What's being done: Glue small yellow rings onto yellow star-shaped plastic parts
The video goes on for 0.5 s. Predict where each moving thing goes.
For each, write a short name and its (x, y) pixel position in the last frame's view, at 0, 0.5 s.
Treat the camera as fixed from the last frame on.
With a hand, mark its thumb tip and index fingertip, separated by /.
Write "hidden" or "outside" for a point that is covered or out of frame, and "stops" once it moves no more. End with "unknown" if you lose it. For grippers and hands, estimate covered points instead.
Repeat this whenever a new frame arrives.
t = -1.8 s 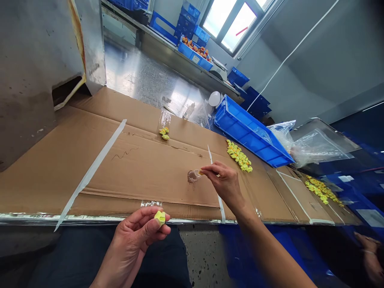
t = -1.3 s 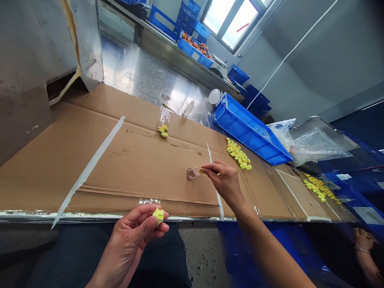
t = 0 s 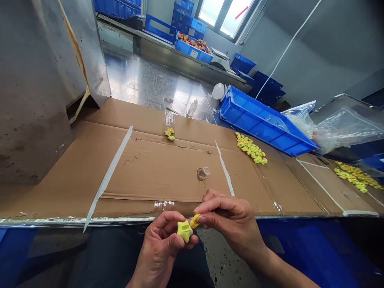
right hand: (196, 216)/(195, 212) (191, 222)/(189, 220)

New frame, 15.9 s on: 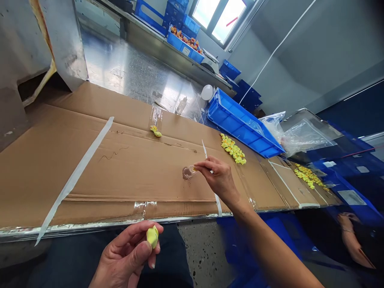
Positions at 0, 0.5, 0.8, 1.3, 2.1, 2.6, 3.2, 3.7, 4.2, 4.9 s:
yellow plastic star: (152, 237) (152, 235) (155, 231) (164, 242) (160, 251) (160, 254) (155, 251) (156, 271) (148, 252) (141, 260)
small yellow ring: (195, 168) (198, 169) (204, 171) (189, 228) (167, 243) (165, 246) (161, 246) (164, 264) (155, 245) (149, 246)
left hand: (155, 236)/(151, 223) (155, 236)/(153, 220) (162, 233)/(155, 216) (171, 253)/(165, 228) (169, 262)/(160, 237) (169, 264)/(159, 240) (165, 261)/(155, 237) outside/(158, 256) (150, 264)/(145, 233) (137, 254)/(146, 241)
right hand: (196, 166)/(194, 167) (199, 165)/(196, 168) (206, 167)/(203, 169) (192, 223)/(190, 222) (171, 238)/(165, 238) (168, 242)/(162, 243) (165, 243)/(158, 241) (170, 257)/(161, 262) (163, 253)/(153, 227) (165, 252)/(158, 247)

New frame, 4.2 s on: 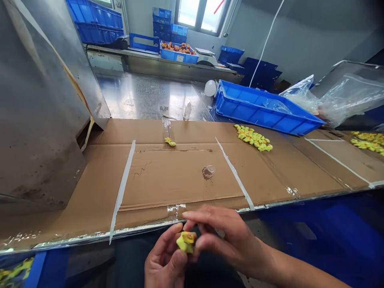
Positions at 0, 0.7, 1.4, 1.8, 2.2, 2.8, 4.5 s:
yellow plastic star: (185, 242) (181, 251) (188, 257) (191, 271) (184, 285) outside hidden
small yellow ring: (189, 237) (185, 239) (194, 254) (196, 268) (191, 282) outside hidden
left hand: (187, 251)/(180, 229) (177, 246)/(183, 236) (198, 270)/(186, 250) (203, 287)/(188, 257) outside/(179, 266) outside unknown
right hand: (195, 241)/(183, 222) (198, 242)/(191, 237) (200, 257)/(191, 253) (202, 268)/(190, 268) unknown

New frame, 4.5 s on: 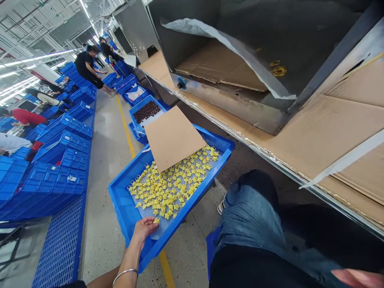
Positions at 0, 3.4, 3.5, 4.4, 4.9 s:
left hand: (155, 216)/(156, 217) outside outside unknown

